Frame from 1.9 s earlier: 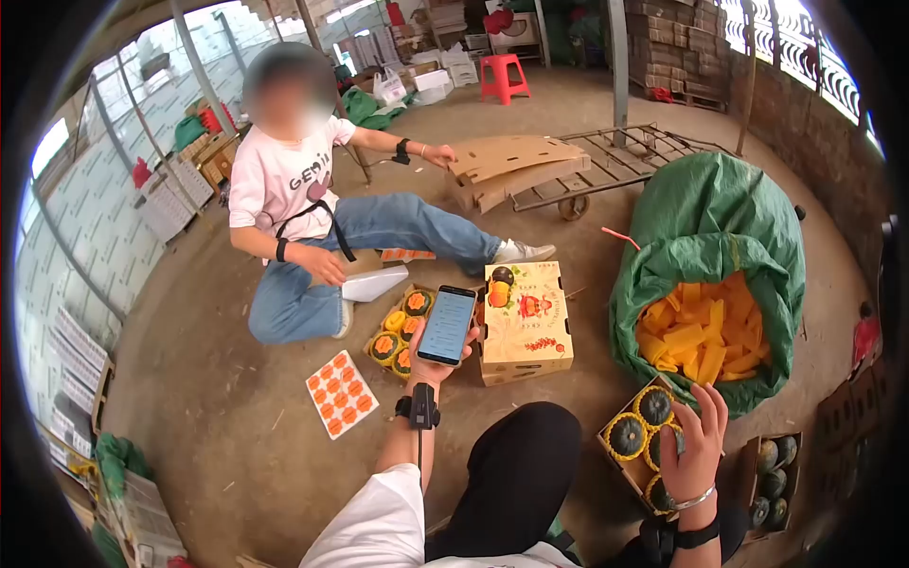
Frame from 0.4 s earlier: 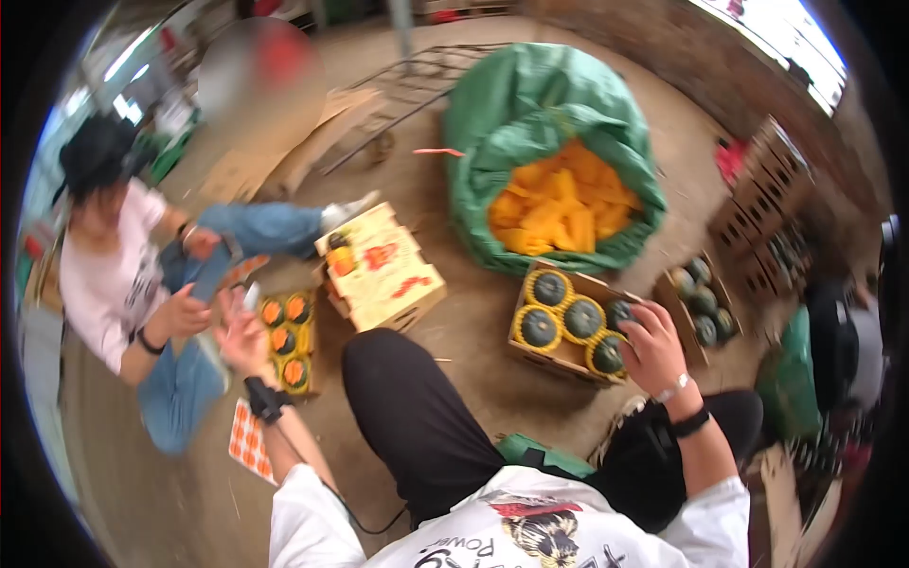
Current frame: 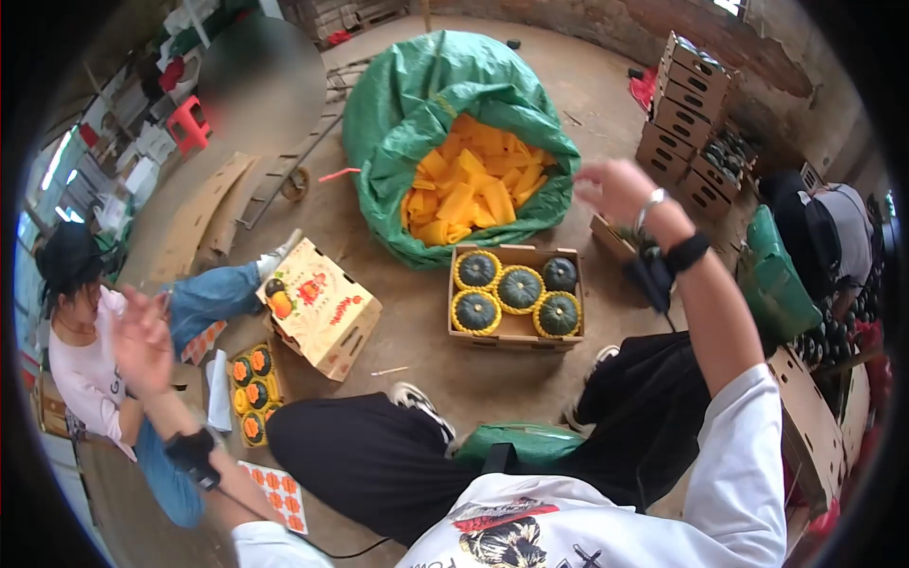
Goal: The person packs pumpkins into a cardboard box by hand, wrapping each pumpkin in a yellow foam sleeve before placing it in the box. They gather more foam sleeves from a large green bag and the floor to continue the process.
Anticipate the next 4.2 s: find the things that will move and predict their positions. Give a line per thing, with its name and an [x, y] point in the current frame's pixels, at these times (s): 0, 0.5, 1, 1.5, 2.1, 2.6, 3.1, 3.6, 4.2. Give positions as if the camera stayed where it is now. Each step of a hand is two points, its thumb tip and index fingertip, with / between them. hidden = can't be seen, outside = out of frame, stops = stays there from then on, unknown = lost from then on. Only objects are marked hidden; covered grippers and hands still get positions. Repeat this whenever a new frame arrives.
dark green pumpkin: [560, 274] [560, 274] [560, 274] [560, 274] [558, 271] [548, 298] [542, 304] [543, 317] [564, 265]
yellow foam sleeve: hidden [437, 220] [436, 222] [510, 349] [499, 299] [531, 277] [524, 281] [561, 317] [580, 262]
left hand: [119, 310]/[136, 281] [421, 220]/[428, 207] [439, 214]/[432, 201] [530, 329]/[523, 320] [513, 297]/[502, 295] [550, 292]/[536, 272] [537, 286]/[548, 274] [555, 336]/[554, 284] [575, 278]/[572, 250]
right hand: [582, 191]/[579, 184] [583, 235]/[589, 228] [587, 232]/[591, 227] [531, 337]/[529, 331] [555, 273]/[555, 259] [547, 279]/[546, 271] [552, 282]/[541, 286] [565, 290]/[542, 291] [555, 306]/[560, 309]

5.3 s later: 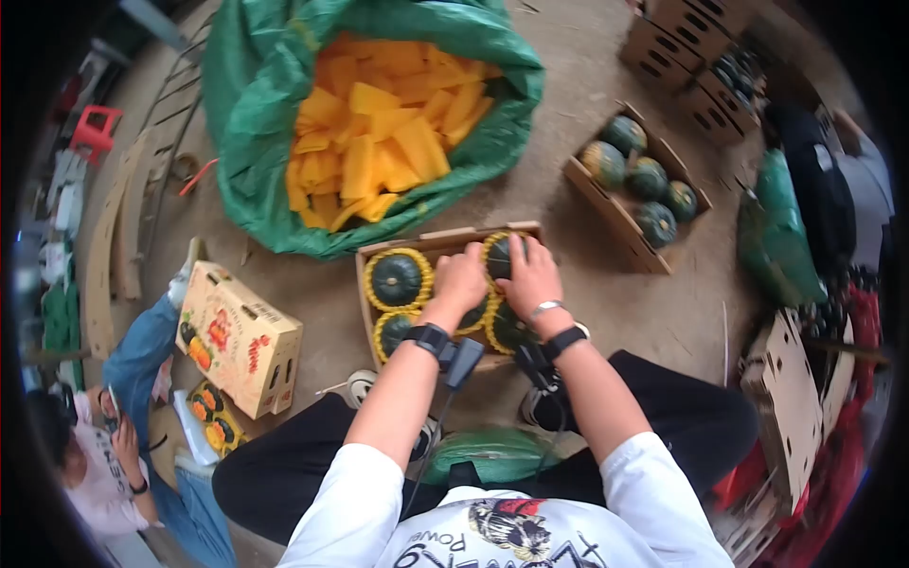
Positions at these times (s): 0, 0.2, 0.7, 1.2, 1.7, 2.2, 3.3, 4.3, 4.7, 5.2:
yellow foam sleeve: hidden hidden hidden [361, 207] [435, 413] [450, 465] [453, 347] hidden hidden [466, 349]
yellow foam sleeve: hidden hidden hidden hidden hidden hidden hidden [454, 442] [453, 383] [428, 241]
left hand: [483, 271]/[481, 249] [442, 235]/[439, 221] [324, 195]/[316, 198] [352, 225]/[348, 195] [429, 365]/[426, 349] [457, 420]/[455, 413] [351, 253]/[349, 240] [448, 395]/[441, 391] [461, 388]/[459, 357] [418, 250]/[414, 234]
right hand: [503, 283]/[518, 236] [502, 284]/[515, 233] [440, 292]/[443, 260] [479, 407]/[483, 377] [448, 374]/[438, 306] [461, 450]/[459, 437] [470, 352]/[468, 338] [459, 418]/[460, 402] [487, 372]/[481, 359] [456, 269]/[473, 245]

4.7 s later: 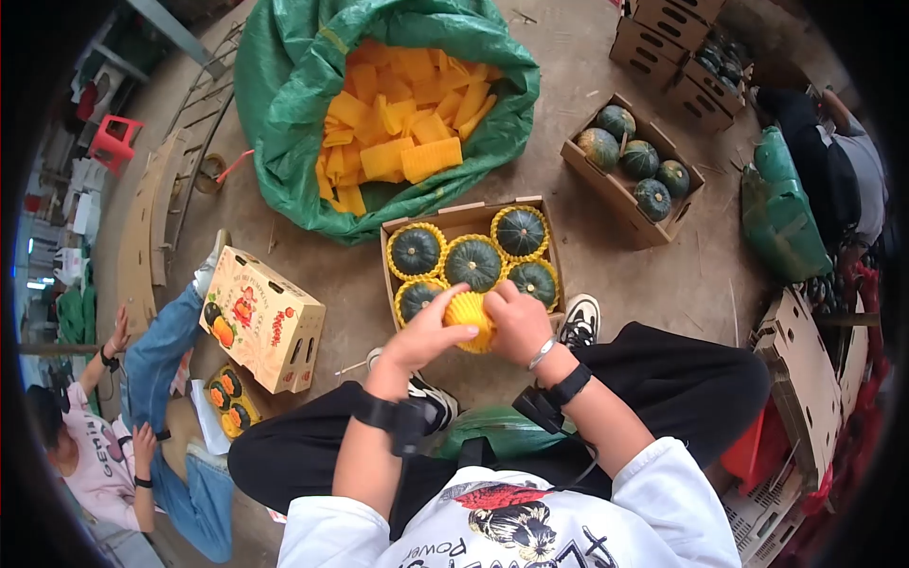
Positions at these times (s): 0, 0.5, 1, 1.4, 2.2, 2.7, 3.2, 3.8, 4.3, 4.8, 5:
yellow foam sleeve: [469, 321] [444, 209] [482, 215] [476, 213] hidden hidden hidden hidden hidden hidden hidden
cardboard box of pumpkins: [632, 169] [632, 169] [632, 169] [633, 167] [474, 260] stops
yellow foam sleeve: hidden hidden hidden hidden hidden hidden hidden hidden [454, 304] [433, 396] [445, 335]
left hand: [475, 325]/[473, 301] [436, 219]/[432, 205] [470, 230]/[467, 224] [466, 229]/[465, 222] [382, 250]/[381, 238] [356, 169]/[351, 154] [344, 148]/[332, 129] [380, 156]/[384, 135] [490, 303]/[514, 228] [467, 377]/[459, 368] [468, 375]/[464, 344]
right hand: [500, 317]/[494, 304] [470, 236]/[485, 216] [483, 234]/[488, 223] [629, 193]/[624, 194] [499, 322]/[494, 326] [516, 304]/[519, 286] [518, 239]/[522, 233] [539, 251]/[538, 238] [492, 294]/[510, 203] [491, 406]/[498, 391] [536, 373]/[532, 359]

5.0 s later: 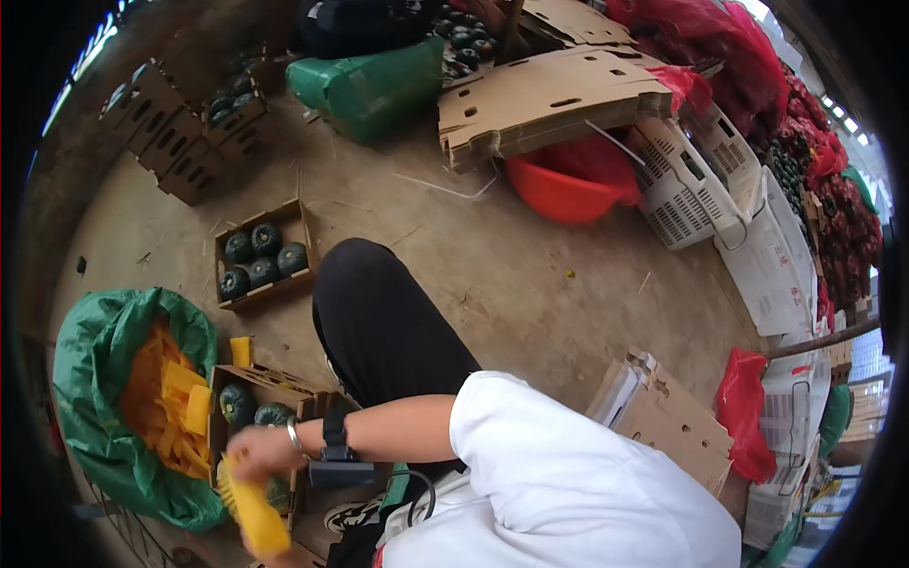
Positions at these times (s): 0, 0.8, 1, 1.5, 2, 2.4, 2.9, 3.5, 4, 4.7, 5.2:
dark green pumpkin: [248, 451] [248, 451] [249, 453] [249, 502] [261, 497] [275, 484] [247, 447] stops
yellow foam sleeve: [253, 508] [258, 507] [259, 507] [229, 505] [233, 484] [267, 466] [244, 432] [230, 448] stops
bunch of yellow foam sleeves: hidden hidden hidden hidden hidden hidden hidden [175, 410] [196, 421] [289, 290] [330, 320]
left hand: [271, 514]/[261, 501] [254, 508]/[253, 505] [257, 515]/[248, 505] [250, 506]/[229, 493] [255, 509]/[237, 498] [285, 490]/[231, 484] [266, 444]/[226, 432] [176, 452]/[181, 456] [168, 420]/[175, 412] [235, 319]/[242, 312] [285, 365]/[280, 366]
right hand: [251, 491]/[251, 484] [260, 454]/[251, 444] [249, 460]/[229, 454] [235, 496]/[223, 484] [241, 466]/[244, 459] [256, 452]/[253, 469] [251, 429]/[243, 417] [159, 362]/[161, 350] [165, 404]/[169, 404] [225, 292]/[222, 288] [285, 311]/[300, 303]

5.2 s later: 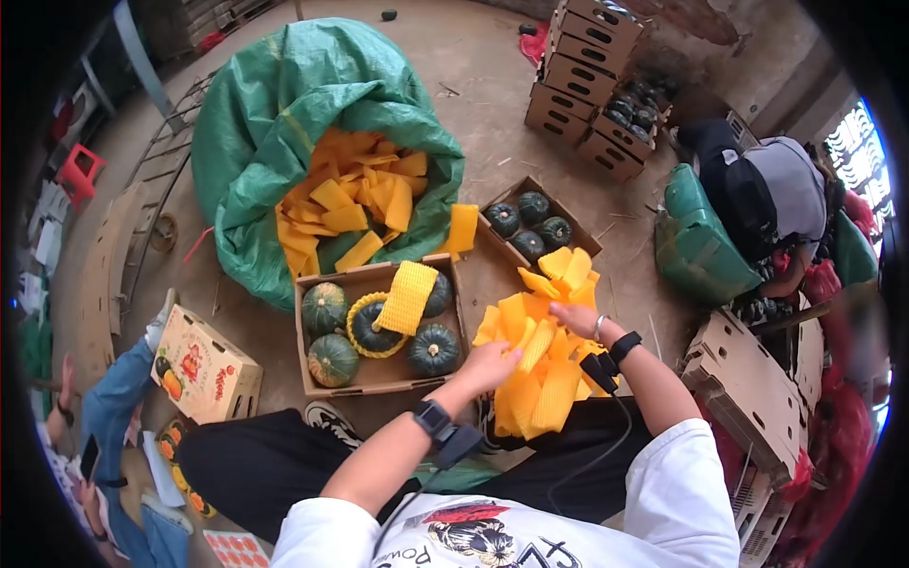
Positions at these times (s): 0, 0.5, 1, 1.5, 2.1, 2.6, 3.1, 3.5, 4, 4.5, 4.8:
yellow foam sleeve: [406, 297] [387, 305] [409, 452] [428, 452] [399, 399] [373, 368] [387, 393] [405, 386] [450, 348] [446, 337] [390, 343]
striped green pumpkin: [433, 351] [433, 351] [433, 351] [433, 351] [433, 351] [417, 377] [428, 423] [423, 413] [433, 341] [433, 341] [422, 346]
yellow foam sleeve: hidden hidden hidden hidden hidden hidden hidden hidden hidden [490, 365] [460, 433]
left hand: [514, 346]/[499, 332] [403, 306]/[372, 269] [409, 426]/[408, 402] [416, 438]/[421, 415] [399, 413]/[409, 396] [409, 397]/[397, 361] [396, 441]/[415, 390] [411, 421]/[406, 383] [453, 363]/[436, 312] [460, 369]/[443, 325] [465, 438]/[459, 384]
right hand: [548, 314]/[551, 317] [521, 390]/[502, 368] [421, 440]/[420, 415] [422, 431]/[421, 416] [424, 382]/[428, 376] [421, 365]/[412, 343] [430, 385]/[413, 388] [441, 408]/[433, 372] [493, 332]/[492, 326] [497, 374]/[490, 362] [482, 409]/[469, 387]

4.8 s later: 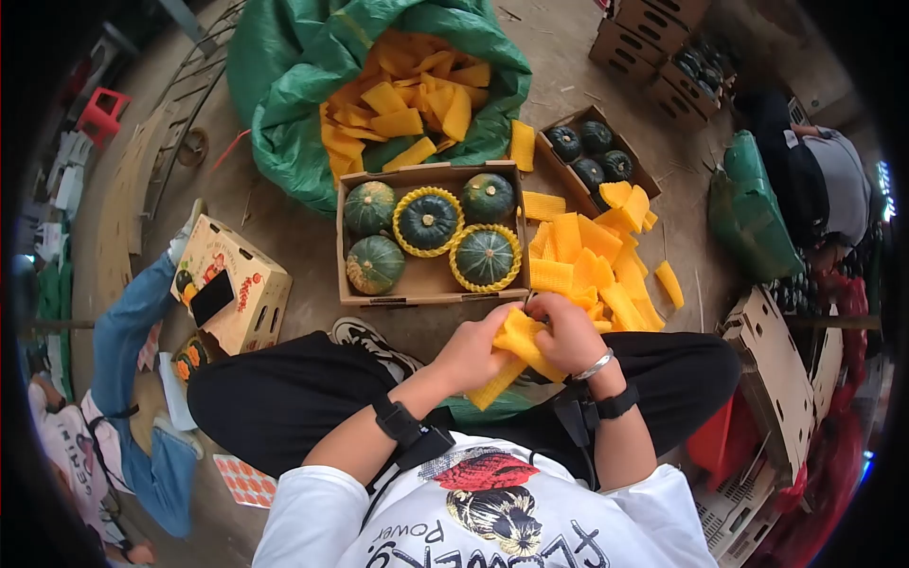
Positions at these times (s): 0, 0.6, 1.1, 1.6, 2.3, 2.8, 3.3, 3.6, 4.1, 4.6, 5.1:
yellow foam sleeve: [514, 355] [485, 366] [473, 293] [400, 230] [458, 253] [487, 261] [513, 174] [514, 199] [477, 170] stops
dark green pumpkin: [487, 199] [487, 199] [487, 199] [468, 215] [461, 292] [478, 302] [494, 176] [495, 192] [484, 195] stops
yellow foam sleeve: hidden hidden hidden hidden hidden hidden hidden hidden [562, 235] [426, 386] [318, 283]
left hand: [521, 361]/[521, 298] [491, 328]/[496, 306] [472, 311]/[478, 287] [425, 249]/[415, 218] [460, 320]/[452, 269] [481, 314]/[441, 235] [516, 194]/[502, 146] [509, 218]/[509, 180] [460, 191]/[460, 166] [439, 362]/[437, 340] [314, 277]/[316, 270]
right hand: [541, 330]/[530, 303] [499, 366]/[491, 347] [480, 276]/[483, 267] [476, 219]/[464, 183] [498, 251]/[496, 256] [530, 249]/[482, 248] [471, 244]/[486, 239] [484, 248]/[487, 246] [555, 247]/[559, 232] [447, 363]/[445, 352] [370, 284]/[364, 262]

